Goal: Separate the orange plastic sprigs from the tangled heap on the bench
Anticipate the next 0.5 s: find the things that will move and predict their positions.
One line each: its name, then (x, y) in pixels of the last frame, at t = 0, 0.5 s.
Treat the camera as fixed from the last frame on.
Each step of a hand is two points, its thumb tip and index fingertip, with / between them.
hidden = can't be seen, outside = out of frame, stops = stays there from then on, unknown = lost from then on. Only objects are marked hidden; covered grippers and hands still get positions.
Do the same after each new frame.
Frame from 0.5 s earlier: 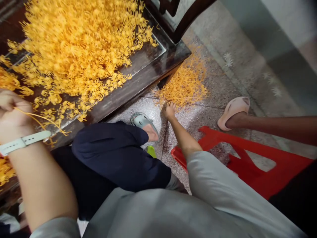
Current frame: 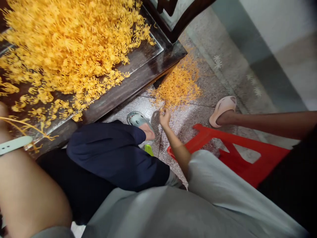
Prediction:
small orange plastic sprig: (162, 110) (128, 136)
right hand: (161, 112)/(160, 112) (128, 140)/(126, 137)

